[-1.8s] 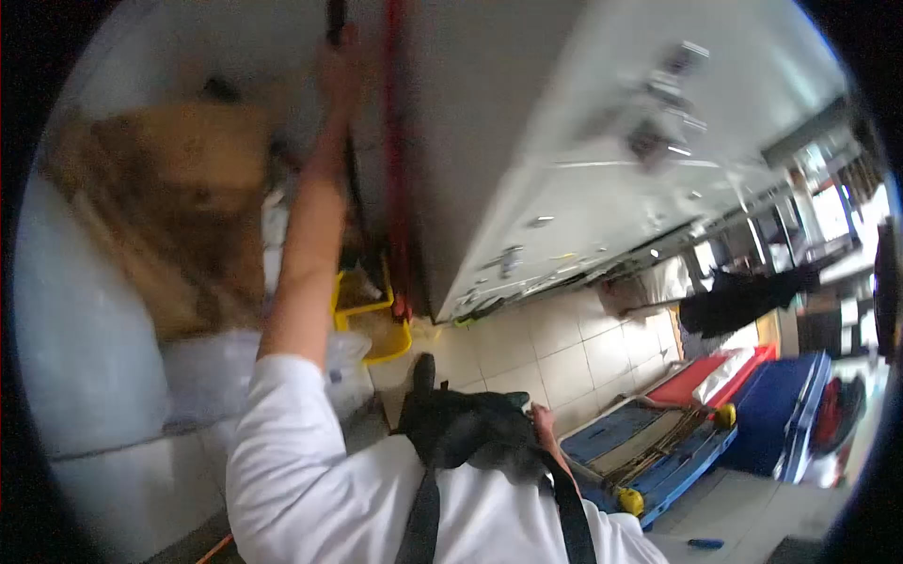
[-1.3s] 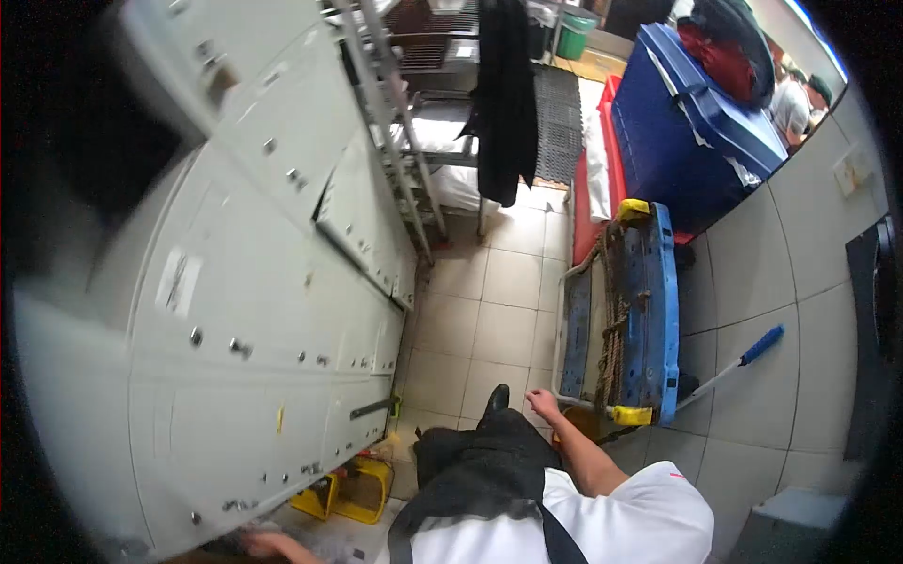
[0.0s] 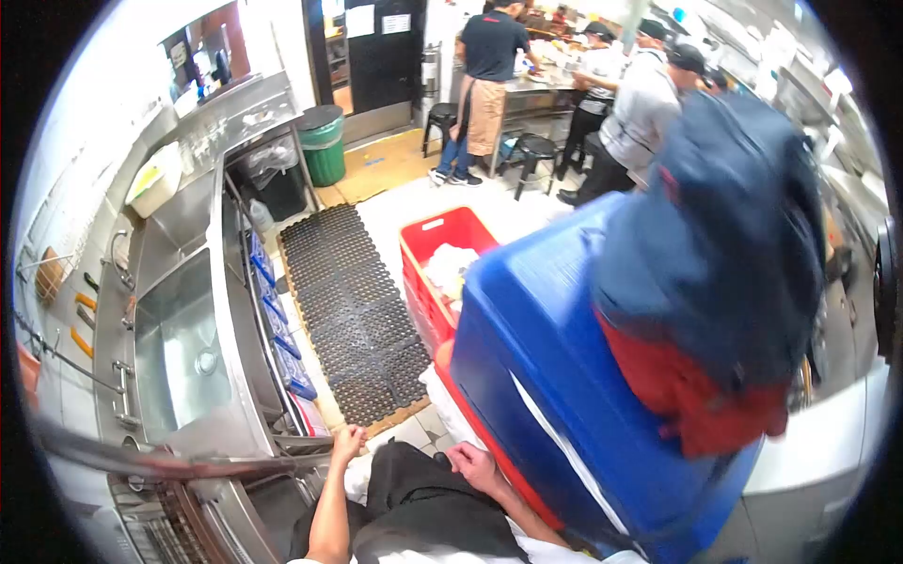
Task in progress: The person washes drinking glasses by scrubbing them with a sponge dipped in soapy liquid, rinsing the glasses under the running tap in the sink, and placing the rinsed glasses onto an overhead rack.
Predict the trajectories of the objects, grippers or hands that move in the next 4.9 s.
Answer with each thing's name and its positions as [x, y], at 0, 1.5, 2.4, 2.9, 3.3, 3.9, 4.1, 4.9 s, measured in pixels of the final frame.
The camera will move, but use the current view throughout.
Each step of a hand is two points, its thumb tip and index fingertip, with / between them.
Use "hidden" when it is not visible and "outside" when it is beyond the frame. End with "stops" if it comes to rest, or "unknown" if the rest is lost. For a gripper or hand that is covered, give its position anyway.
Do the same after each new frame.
left hand: [362, 428]/[366, 433] [235, 180]/[235, 185] [158, 161]/[156, 166] stops
right hand: [451, 452]/[449, 455] [277, 159]/[278, 159] [202, 141]/[201, 139] [241, 120]/[240, 118] [270, 104]/[273, 101] [256, 116]/[265, 108] [255, 113]/[264, 108] [267, 95]/[275, 91]

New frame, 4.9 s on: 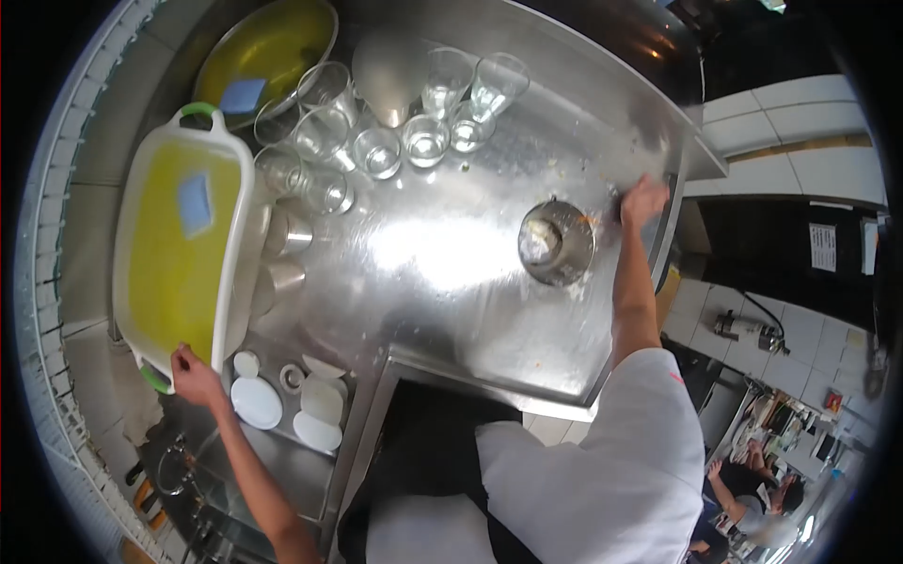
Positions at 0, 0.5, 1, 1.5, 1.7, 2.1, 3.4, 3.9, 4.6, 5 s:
left hand: [180, 343]/[184, 351] [183, 341]/[188, 351] [181, 339]/[186, 351] [182, 341]/[188, 351] [182, 339]/[189, 350] [184, 339]/[190, 352] [189, 340]/[190, 345] [174, 355]/[181, 359] [192, 435]/[186, 436] [195, 459]/[194, 451]
right hand: [644, 176]/[664, 182] [551, 129]/[560, 112] [513, 240]/[517, 205] [536, 160]/[555, 137] [513, 231]/[512, 200] [463, 183]/[489, 158] [548, 256]/[582, 236] [391, 266]/[412, 243] [260, 423]/[268, 423] [221, 438]/[221, 441]

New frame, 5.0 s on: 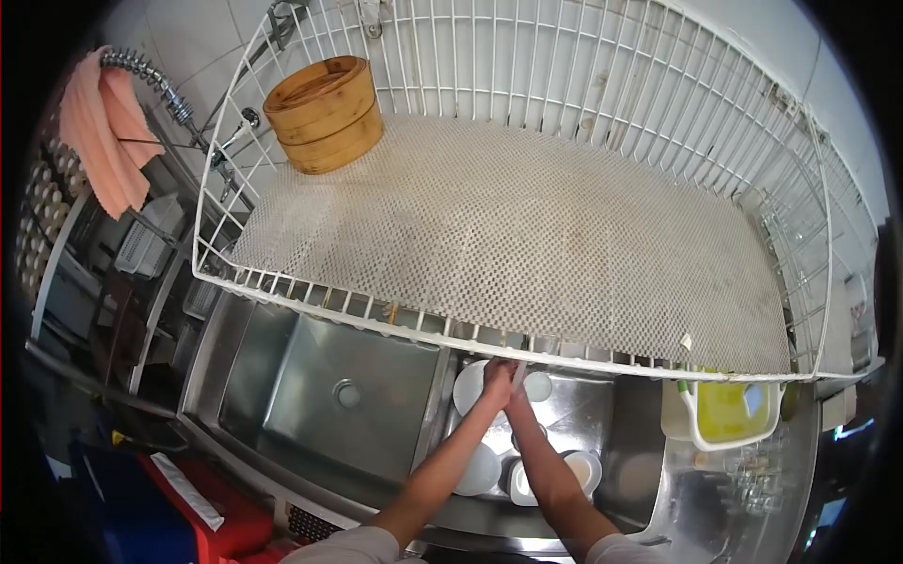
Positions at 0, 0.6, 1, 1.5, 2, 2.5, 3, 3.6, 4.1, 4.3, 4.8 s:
blue and green sponge: [752, 399] [752, 399] [752, 399] [752, 399] [750, 402] [749, 385] [553, 416] [511, 375] [482, 345] [483, 343] [507, 394]
tall glass with brownish residue: [712, 458] [712, 458] [712, 458] [712, 458] [707, 459] [725, 492] stops
tall clear glass: [737, 452] [737, 452] [737, 452] [737, 452] [737, 452] [737, 452] [736, 458] [531, 436] [498, 404] [496, 411] [508, 415]
left hand: [503, 350]/[510, 350] [494, 343]/[503, 344] [479, 297]/[484, 299] [706, 472]/[717, 459] [745, 412]/[765, 405] [758, 392]/[759, 379] [562, 409]/[556, 400] [501, 312]/[485, 310] [480, 320]/[481, 320] [475, 318]/[473, 317] [490, 321]/[482, 321]
right hand: [500, 377]/[488, 373] [496, 362]/[498, 353] [569, 432]/[565, 434] [703, 494]/[711, 493] [709, 472]/[726, 463] [714, 505]/[720, 513] [734, 443]/[750, 453] [537, 437]/[557, 410] [496, 404]/[516, 368] [494, 415]/[508, 379] [530, 399]/[502, 389]

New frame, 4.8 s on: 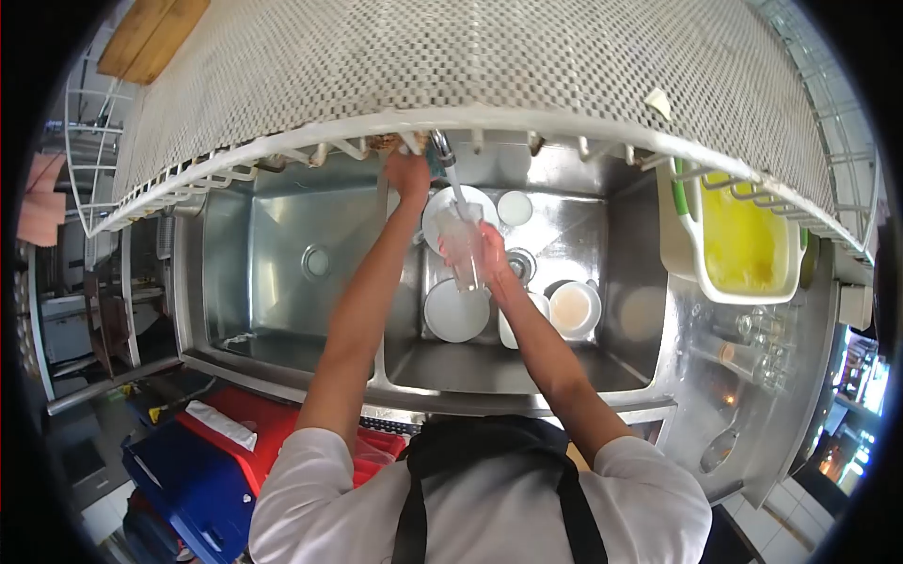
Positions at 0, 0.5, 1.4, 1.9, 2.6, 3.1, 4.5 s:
blue and green sponge: [461, 221] [506, 305] [677, 435] [716, 489] [724, 479] [695, 456] [756, 454]
tall clear glass: [463, 247] [514, 317] [664, 425] [708, 481] [690, 446] [684, 449] [708, 445]
left hand: [415, 139]/[409, 141] [522, 277]/[512, 277] [386, 139]/[398, 139] [429, 128]/[429, 130] [714, 483]/[728, 474] [687, 469]/[689, 458] [756, 461]/[756, 456]
right hand: [481, 223]/[450, 216] [524, 302]/[499, 268] [652, 435]/[693, 437] [709, 476]/[717, 498] [694, 458]/[713, 454] [688, 460]/[713, 455] [738, 464]/[737, 441]

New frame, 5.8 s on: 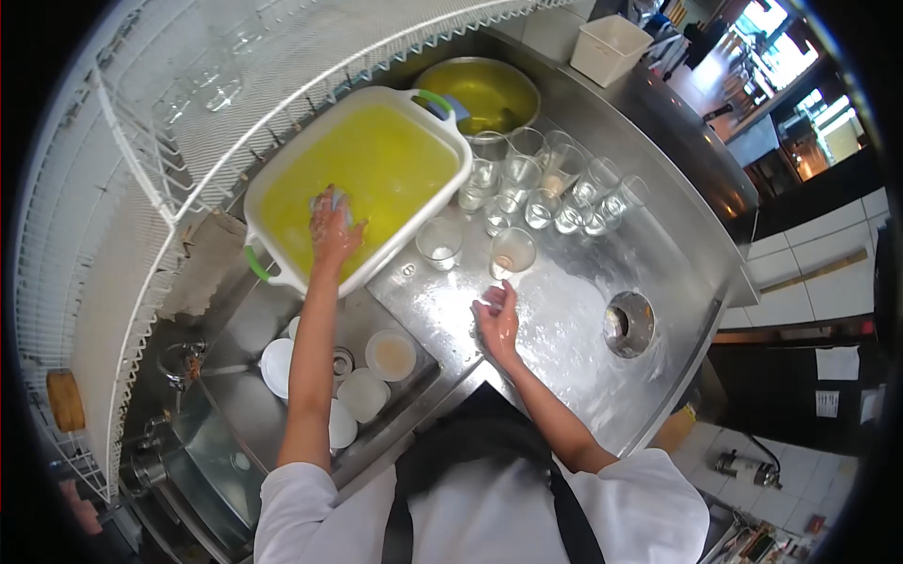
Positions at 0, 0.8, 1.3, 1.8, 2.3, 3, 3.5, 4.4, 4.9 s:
blue and green sponge: [332, 210] [433, 287] [486, 356] [497, 348] [523, 340] [552, 333] [399, 313] [343, 222] [576, 313]
tall glass with brownish residue: [512, 255] [556, 304] [492, 365] [498, 364] [528, 380] [538, 354] [477, 291] [456, 292] [456, 292]
short clear glass: [498, 216] [498, 216] [498, 216] [498, 216] [498, 216] [498, 216] [498, 216] [511, 265] [565, 345]
left hand: [358, 222]/[345, 193] [437, 290]/[422, 274] [501, 348]/[496, 336] [512, 354]/[511, 342] [535, 355]/[530, 335] [558, 344]/[552, 316] [411, 288]/[404, 282] [349, 216]/[333, 213] [585, 328]/[580, 301]
right hand: [472, 302]/[501, 278] [573, 293]/[543, 292] [490, 387]/[499, 326] [510, 388]/[508, 335] [513, 387]/[532, 321] [552, 343]/[546, 315] [460, 311]/[495, 289] [515, 266]/[526, 270] [596, 339]/[569, 321]

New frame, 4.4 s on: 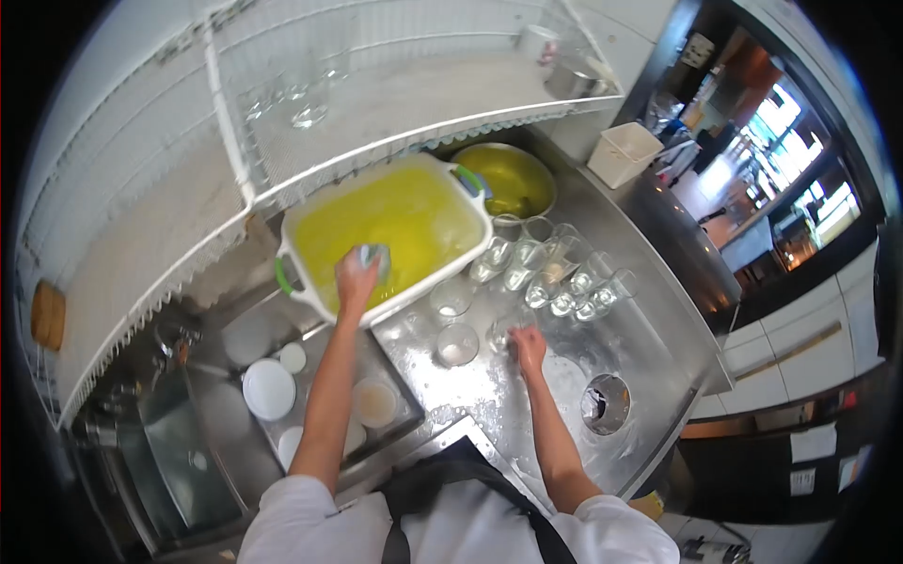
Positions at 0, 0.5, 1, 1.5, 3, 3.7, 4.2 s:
blue and green sponge: [374, 262] [561, 373] [548, 446] [572, 390] [497, 398] [509, 430] [513, 407]
short clear glass: [506, 336] [550, 408] [548, 446] [566, 415] [504, 315] stops
short clear glass: [538, 292] [538, 292] [538, 292] [538, 292] [541, 305] [513, 427] [528, 424]
left hand: [382, 258]/[367, 252] [568, 388]/[566, 364] [579, 430]/[573, 444] [590, 395]/[578, 392] [494, 379]/[509, 385] [536, 415]/[535, 417] [519, 408]/[519, 398]
right hand: [512, 334]/[520, 340] [576, 401]/[553, 384] [546, 460]/[570, 426] [582, 409]/[574, 401] [532, 311]/[553, 302] [523, 444]/[521, 403] [536, 420]/[547, 408]

